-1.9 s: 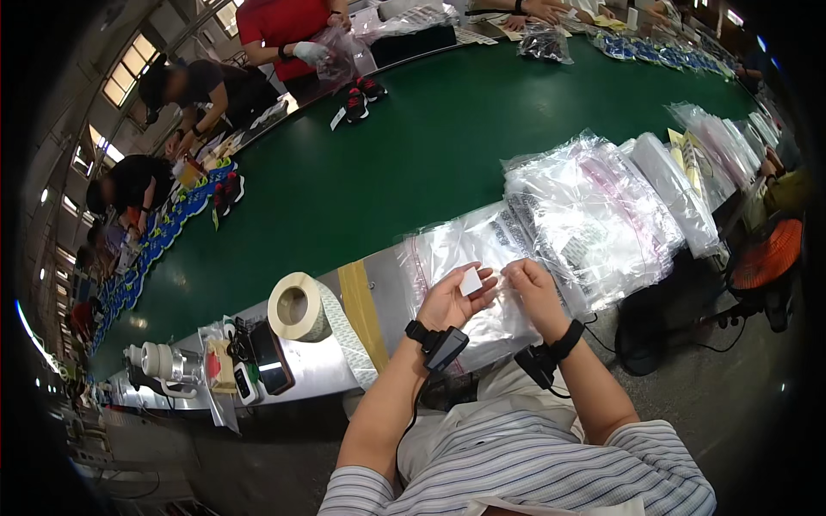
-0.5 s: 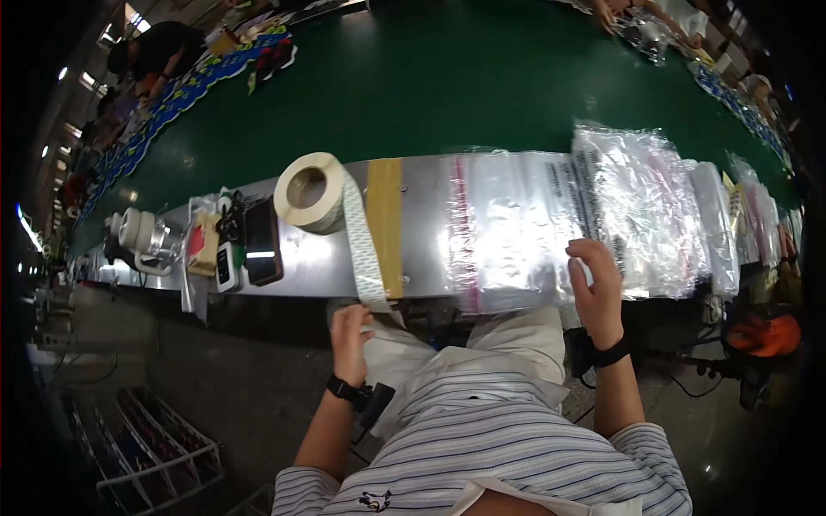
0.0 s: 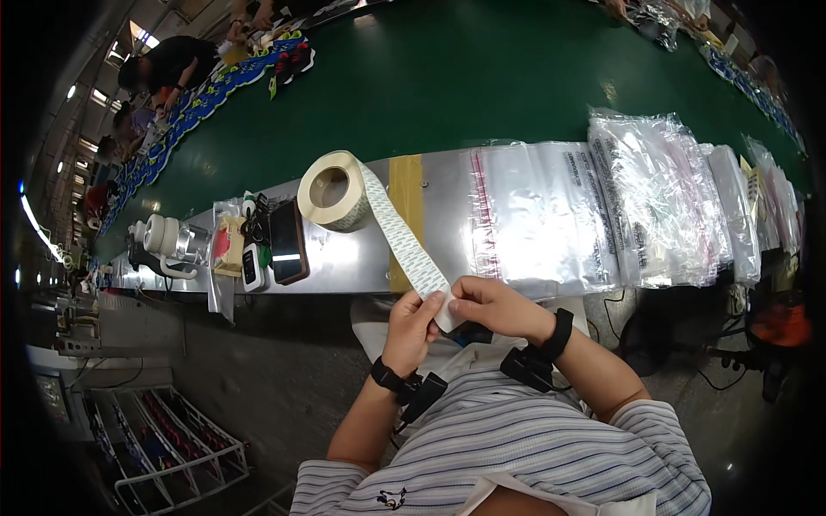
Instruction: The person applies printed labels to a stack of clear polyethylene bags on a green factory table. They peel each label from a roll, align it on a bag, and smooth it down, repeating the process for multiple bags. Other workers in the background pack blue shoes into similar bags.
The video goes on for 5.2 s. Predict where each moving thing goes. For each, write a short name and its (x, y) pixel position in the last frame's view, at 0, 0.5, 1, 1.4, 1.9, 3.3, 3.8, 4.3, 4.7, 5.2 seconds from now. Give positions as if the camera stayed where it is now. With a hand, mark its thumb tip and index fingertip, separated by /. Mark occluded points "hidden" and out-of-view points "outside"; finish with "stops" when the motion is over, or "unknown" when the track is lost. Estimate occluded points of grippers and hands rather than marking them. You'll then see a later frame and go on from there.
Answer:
clear polyethylene bag: (539, 217) (539, 217) (539, 217) (539, 217) (539, 217) (540, 207) (640, 197) (658, 200) stops
left hand: (436, 294)/(443, 294) (449, 303)/(438, 285) (453, 280)/(450, 262) (505, 310)/(497, 266) (503, 308)/(494, 267) (547, 201)/(558, 214) (487, 227)/(481, 214) (439, 309)/(438, 300) (456, 318)/(461, 324) outside
right hand: (451, 305)/(454, 311) (452, 296)/(454, 292) (501, 260)/(513, 251) (529, 239)/(543, 229) (518, 240)/(532, 228) (564, 248)/(566, 234) (676, 203)/(662, 206) (622, 241)/(623, 232) (458, 278)/(455, 276) (484, 282)/(484, 282)

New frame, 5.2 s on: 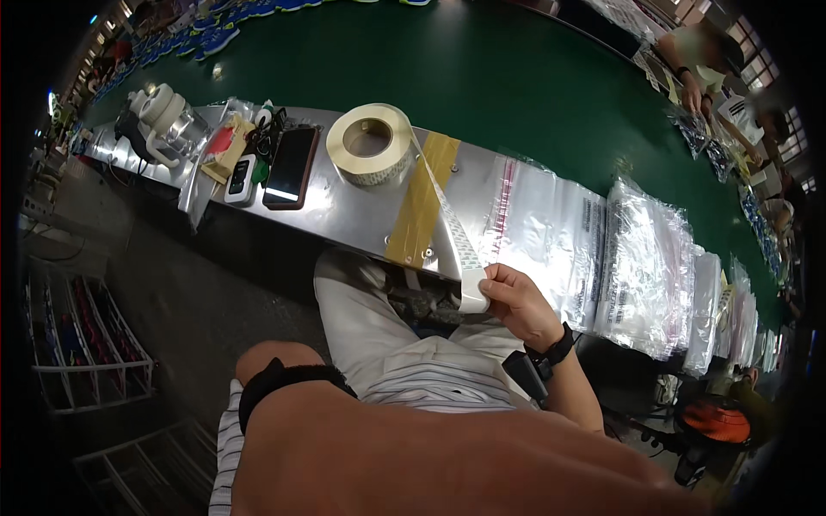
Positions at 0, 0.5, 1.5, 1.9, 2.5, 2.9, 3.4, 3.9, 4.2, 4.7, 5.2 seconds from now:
roll of labels with trailing strip: (370, 144) (373, 143) (381, 137) (392, 138) (388, 138) (380, 141) stops
small white label: hidden hidden hidden hidden hidden hidden (450, 271) hidden hidden hidden (554, 246)
left hand: outside/(561, 504) (413, 167)/(436, 189) (451, 296)/(451, 292) (453, 302)/(454, 286) (457, 288)/(460, 262) (462, 302)/(463, 282) (442, 263)/(441, 264) (493, 327)/(500, 268) (469, 330)/(481, 273) (534, 188)/(559, 218) (549, 217)/(561, 237)
right hand: (485, 283)/(484, 284) (498, 285)/(498, 285) (462, 309)/(471, 306) (467, 317)/(464, 302) (470, 293)/(467, 284) (466, 289)/(474, 290) (458, 298)/(471, 299) (525, 254)/(539, 252) (498, 256)/(528, 246) (538, 244)/(534, 249) (547, 289)/(563, 258)

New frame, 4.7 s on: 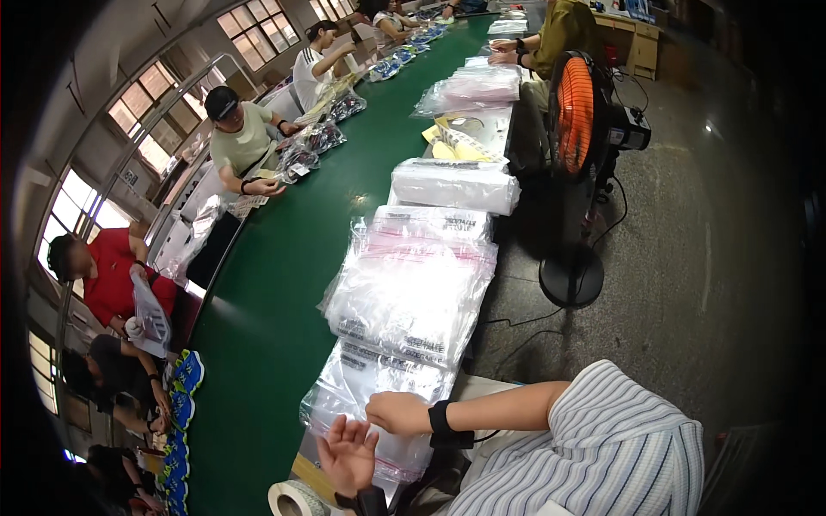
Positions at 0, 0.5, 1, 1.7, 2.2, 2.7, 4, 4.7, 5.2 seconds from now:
clear polyethylene bag: (374, 406) (365, 409) (412, 285) (394, 307) stops
small white label: hidden (367, 417) (410, 292) hidden hidden hidden hidden hidden hidden
small white label: hidden hidden hidden hidden hidden hidden hidden (383, 503) outside
left hand: (317, 436)/(340, 418) (347, 412)/(367, 396) (361, 470)/(361, 457) (376, 514)/(383, 507) (360, 486)/(371, 468) (364, 499)/(362, 491) (363, 515)/(362, 494) outside/(383, 505) outside/(362, 509)
right hand: (372, 419)/(379, 417) (396, 439)/(372, 419) (437, 256)/(438, 260) (395, 498)/(410, 503) (405, 499)/(409, 493) (406, 493)/(409, 487) (398, 495)/(395, 494) (381, 496)/(385, 491) (384, 493)/(387, 488)

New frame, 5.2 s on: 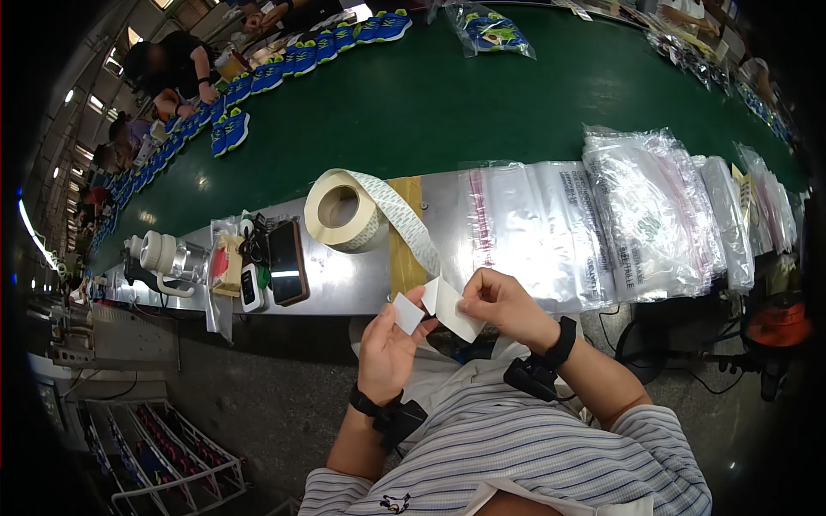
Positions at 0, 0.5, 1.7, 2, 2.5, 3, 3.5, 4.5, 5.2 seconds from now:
clear polyethylene bag: (539, 236) (539, 236) (543, 228) (645, 215) (653, 213) (653, 213) (653, 213) hidden hidden
clear polyethylene bag: hidden hidden hidden (534, 237) (534, 237) (534, 237) (537, 233) (660, 215) (642, 218)
small white label: (408, 313) hidden (497, 210) hidden hidden hidden (543, 222) hidden hidden
left hand: (381, 305)/(415, 289) (481, 302)/(481, 248) (495, 208)/(548, 223) (441, 228)/(506, 233) (511, 325)/(484, 263) (502, 317)/(479, 266) (531, 211)/(556, 217) (378, 341)/(388, 338) (453, 325)/(465, 320)
right hand: (460, 304)/(467, 304) (510, 264)/(534, 241) (567, 262)/(565, 242) (609, 247)/(608, 237) (508, 262)/(532, 245) (519, 255)/(531, 249) (558, 251)/(553, 255) (708, 270)/(707, 274) (463, 311)/(462, 310)

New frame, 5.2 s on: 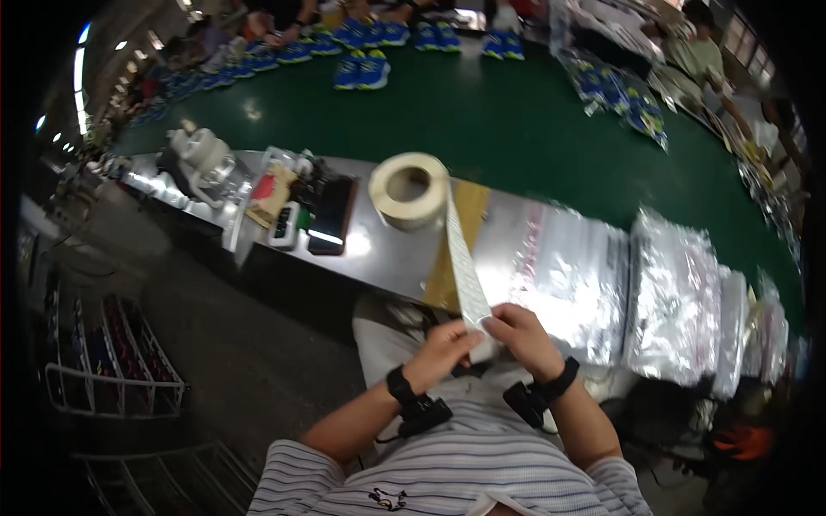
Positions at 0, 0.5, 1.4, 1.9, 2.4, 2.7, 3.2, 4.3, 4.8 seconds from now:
roll of labels with trailing strip: (410, 191) (406, 199) (396, 190) (397, 193) (397, 193) (397, 193) (397, 193) (376, 198) (392, 190)
clear polyethylene bag: (570, 284) (570, 284) (570, 284) (570, 284) (570, 284) (564, 275) (578, 279) (667, 298) (667, 303)
left hand: (475, 332)/(485, 332) (438, 225)/(450, 226) (488, 313)/(484, 312) (521, 347)/(516, 303) (519, 352)/(515, 305) (523, 343)/(513, 306) (576, 285)/(584, 284) (423, 328)/(427, 324) (445, 291)/(459, 299)
right hand: (491, 322)/(488, 322) (531, 356)/(536, 361) (502, 329)/(504, 330) (545, 289)/(562, 279) (553, 292)/(566, 286) (596, 295)/(596, 297) (623, 295)/(617, 295) (674, 356)/(684, 352) (475, 345)/(469, 342)

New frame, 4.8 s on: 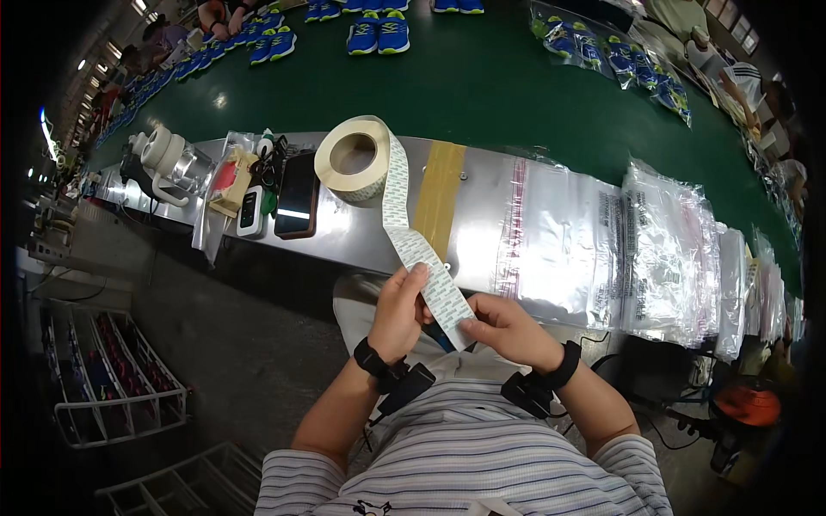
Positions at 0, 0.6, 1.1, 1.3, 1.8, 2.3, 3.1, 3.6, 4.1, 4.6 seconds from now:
clear polyethylene bag: (561, 243) (561, 243) (561, 243) (561, 243) (561, 243) (561, 243) (574, 234) (607, 254) (671, 258) (672, 254)
left hand: (423, 265)/(440, 272) (471, 304)/(467, 285) (482, 292)/(482, 286) (465, 291)/(470, 289) (526, 324)/(524, 274) (503, 314)/(510, 279) (577, 230)/(590, 250) (499, 249)/(497, 236) (434, 324)/(435, 321) (563, 291)/(564, 241)
right hand: (463, 321)/(457, 318) (475, 299)/(477, 296) (487, 299)/(487, 293) (487, 301)/(485, 293) (546, 251)/(564, 243) (542, 253)/(556, 251) (583, 270)/(588, 251) (647, 265)/(635, 261) (667, 295)/(683, 283) (668, 260)/(696, 241)

